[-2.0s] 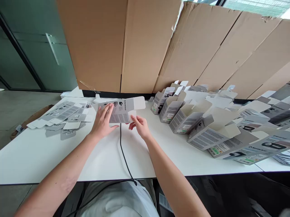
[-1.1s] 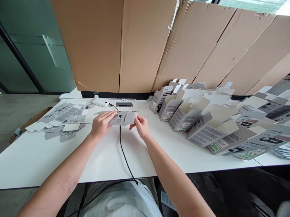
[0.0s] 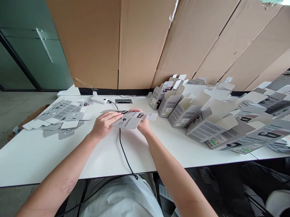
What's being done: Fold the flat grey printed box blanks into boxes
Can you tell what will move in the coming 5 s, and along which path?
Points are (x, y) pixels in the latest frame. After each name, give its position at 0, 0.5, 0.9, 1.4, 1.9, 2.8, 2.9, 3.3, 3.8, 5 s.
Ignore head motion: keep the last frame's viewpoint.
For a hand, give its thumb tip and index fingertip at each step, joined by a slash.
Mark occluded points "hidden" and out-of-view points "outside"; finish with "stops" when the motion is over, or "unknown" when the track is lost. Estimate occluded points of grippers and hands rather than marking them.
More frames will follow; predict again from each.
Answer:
grey printed box blank: (126, 121) (122, 117) (120, 115) (121, 117) (123, 119) (116, 110) (114, 110) (114, 110) (115, 111) (112, 113)
left hand: (111, 119)/(124, 115) (116, 121)/(120, 107) (114, 119)/(116, 108) (115, 118)/(116, 109) (116, 119)/(119, 110) (108, 116)/(113, 104) (107, 116)/(111, 103) (106, 117)/(111, 103) (108, 117)/(114, 106) (111, 118)/(111, 106)
right hand: (127, 118)/(129, 111) (134, 111)/(127, 115) (139, 108)/(125, 112) (136, 111)/(126, 115) (127, 117)/(125, 121) (137, 108)/(132, 107) (135, 110)/(132, 107) (126, 116)/(125, 110) (124, 118)/(124, 112) (144, 107)/(141, 107)

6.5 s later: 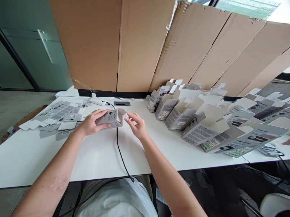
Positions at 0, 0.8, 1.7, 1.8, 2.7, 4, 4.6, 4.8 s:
left hand: (110, 125)/(110, 110) (111, 126)/(112, 110) (112, 121)/(110, 107) (112, 121)/(110, 106) (112, 121)/(111, 107) (115, 121)/(113, 108) (114, 118)/(113, 108) (114, 118)/(113, 108)
right hand: (125, 118)/(122, 113) (131, 114)/(132, 123) (128, 118)/(123, 108) (127, 119)/(122, 108) (124, 121)/(121, 109) (122, 122)/(124, 107) (123, 121)/(123, 111) (122, 120)/(121, 111)

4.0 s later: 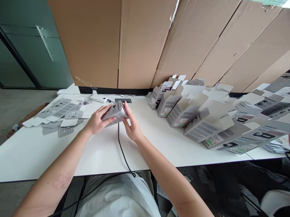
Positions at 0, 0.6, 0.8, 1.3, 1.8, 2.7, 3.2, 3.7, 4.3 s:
grey printed box blank: (114, 113) (115, 113) (115, 113) (114, 115) (114, 116) (114, 120) (114, 117) (127, 102) (142, 103)
left hand: (116, 117)/(114, 105) (115, 115)/(114, 105) (115, 115)/(114, 105) (113, 119)/(112, 105) (114, 120)/(113, 107) (116, 125)/(117, 110) (115, 122)/(115, 109) (111, 114)/(108, 100) (111, 117)/(109, 104)
right hand: (123, 118)/(126, 103) (124, 117)/(124, 107) (124, 117)/(122, 107) (126, 114)/(123, 106) (122, 119)/(121, 107) (122, 119)/(120, 106) (116, 126)/(121, 108) (127, 116)/(136, 111) (134, 118)/(144, 113)

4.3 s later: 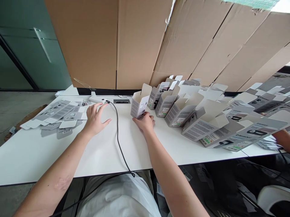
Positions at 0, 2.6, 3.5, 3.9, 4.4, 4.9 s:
grey printed box blank: (140, 104) (169, 107) stops
grey printed box blank: (58, 110) (58, 110) (58, 112) (59, 112) (70, 115) (71, 116)
left hand: (110, 118)/(107, 105) (99, 112)/(97, 108) (72, 115)/(62, 110) (72, 116)/(60, 112) (80, 119)/(66, 110) (82, 122)/(69, 109)
right hand: (133, 119)/(143, 113) (144, 110)/(152, 108) (137, 111)/(143, 108) stops

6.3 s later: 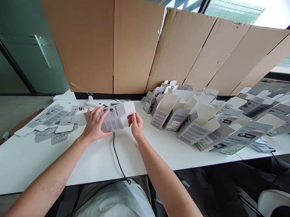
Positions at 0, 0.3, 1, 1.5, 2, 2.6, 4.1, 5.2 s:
right hand: (133, 112)/(130, 119) (128, 115)/(126, 122) (125, 115)/(123, 122) (126, 116)/(125, 125) (124, 116)/(125, 125) (122, 117)/(121, 124) (120, 120)/(122, 126) (122, 121)/(122, 125)

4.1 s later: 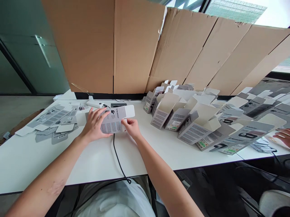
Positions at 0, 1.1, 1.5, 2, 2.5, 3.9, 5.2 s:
left hand: (111, 131)/(110, 111) (111, 132)/(111, 112) (112, 133)/(111, 112) (112, 133)/(111, 113) (112, 133)/(111, 113) (113, 125)/(111, 115) (101, 120)/(106, 116)
right hand: (120, 119)/(122, 126) (121, 120)/(122, 125) (121, 120)/(121, 125) (121, 121)/(119, 122) (121, 121)/(120, 123) (113, 129)/(116, 123) unknown

